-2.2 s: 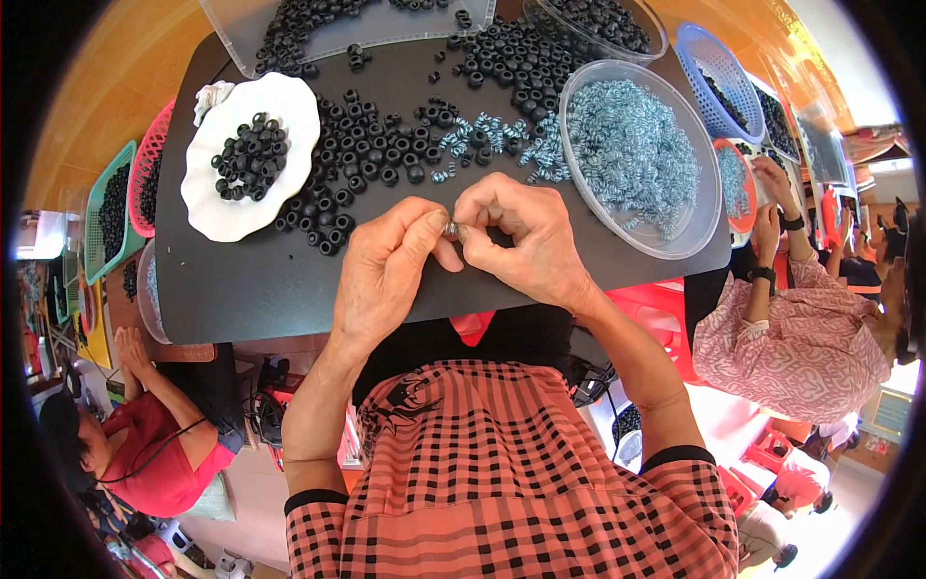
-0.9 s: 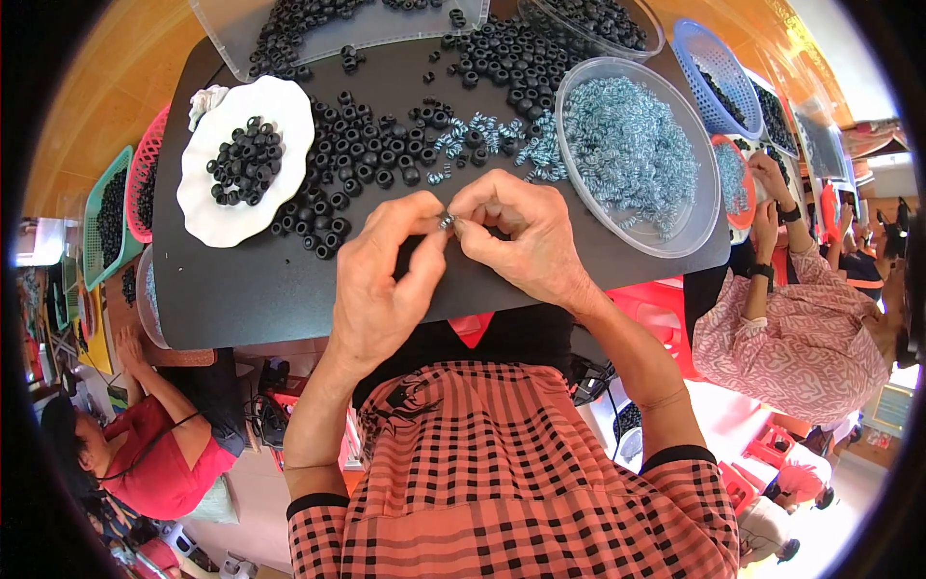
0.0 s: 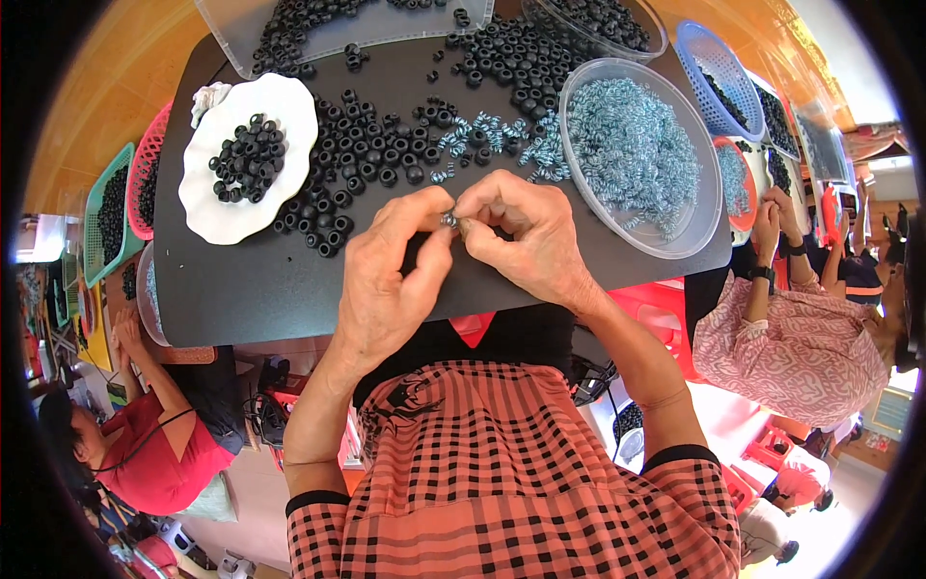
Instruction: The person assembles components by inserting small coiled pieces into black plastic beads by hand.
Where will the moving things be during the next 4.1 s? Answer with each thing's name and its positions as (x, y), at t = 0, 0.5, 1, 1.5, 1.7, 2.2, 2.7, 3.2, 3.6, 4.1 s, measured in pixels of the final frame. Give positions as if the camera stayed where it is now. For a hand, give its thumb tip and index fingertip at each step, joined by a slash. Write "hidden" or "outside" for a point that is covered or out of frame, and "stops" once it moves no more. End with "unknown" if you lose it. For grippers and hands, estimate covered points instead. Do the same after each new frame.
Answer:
left hand: (440, 224)/(444, 204) (439, 239)/(443, 217) (437, 230)/(443, 207) (437, 230)/(443, 210) (436, 232)/(442, 212) (441, 226)/(446, 231) (440, 233)/(443, 210) (439, 235)/(442, 212) (435, 237)/(438, 218) (443, 227)/(448, 229)

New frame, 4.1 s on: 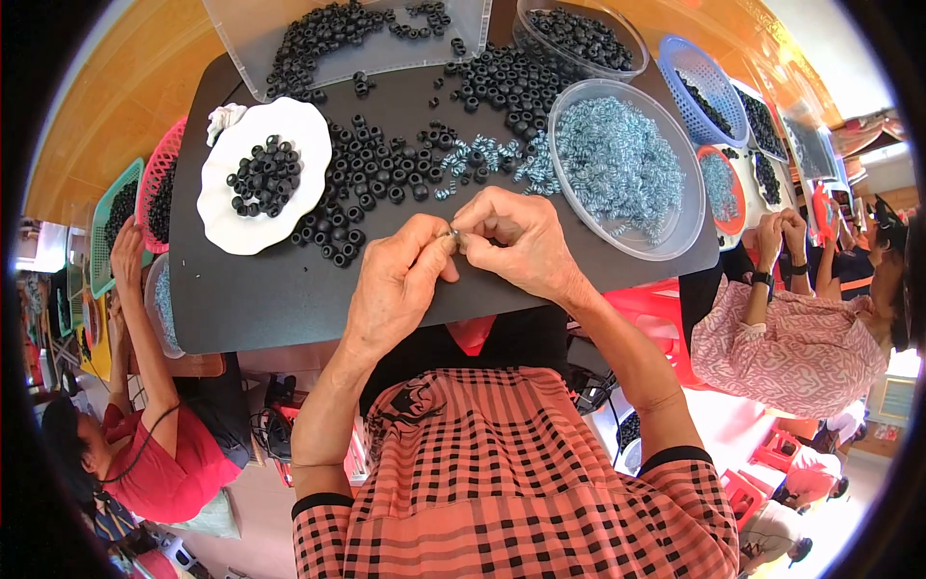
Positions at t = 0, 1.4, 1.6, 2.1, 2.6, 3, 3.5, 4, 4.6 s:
left hand: (444, 240)/(449, 242) (442, 243)/(443, 223) (443, 245)/(445, 227) (447, 238)/(449, 231) (446, 236)/(449, 241) (450, 246)/(449, 236) stops

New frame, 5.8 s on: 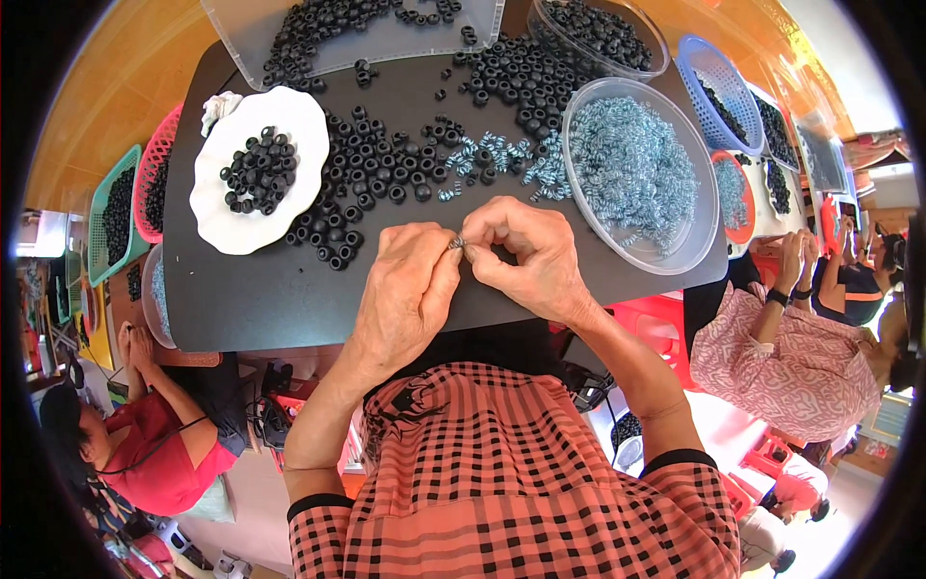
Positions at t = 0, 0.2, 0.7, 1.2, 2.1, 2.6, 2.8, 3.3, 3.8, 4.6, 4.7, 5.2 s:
left hand: (455, 252)/(452, 250) (456, 252)/(452, 255) (446, 253)/(452, 238) (453, 261)/(450, 231) (453, 251)/(461, 226) (446, 253)/(452, 230) (447, 254)/(452, 230) (446, 256)/(449, 231) (451, 258)/(452, 229) (449, 259)/(454, 245) (449, 260)/(453, 240) (446, 256)/(450, 237)

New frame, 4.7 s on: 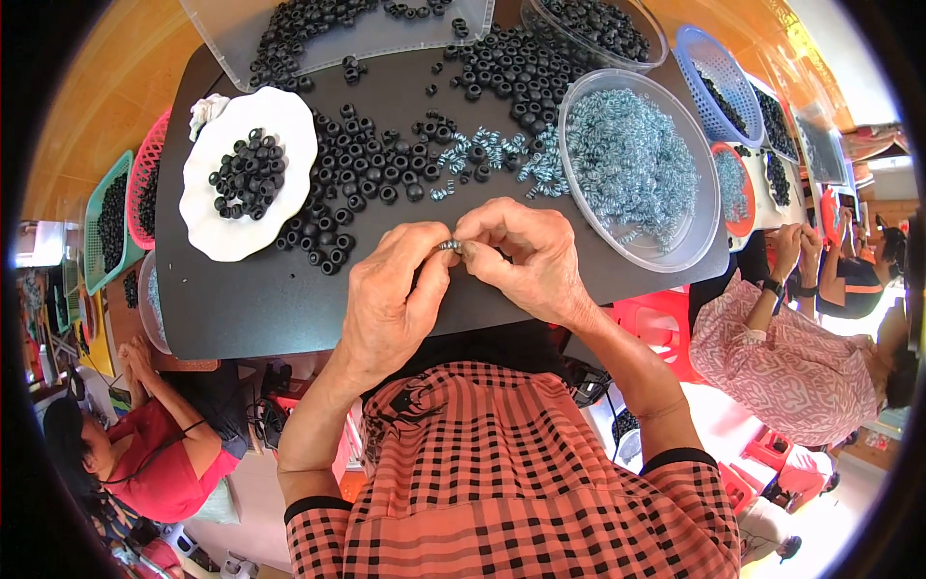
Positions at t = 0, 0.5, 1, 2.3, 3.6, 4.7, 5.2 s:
left hand: (444, 261)/(447, 240) (441, 256)/(444, 237) (448, 251)/(446, 250) (450, 254)/(450, 242) (451, 240)/(449, 243) stops

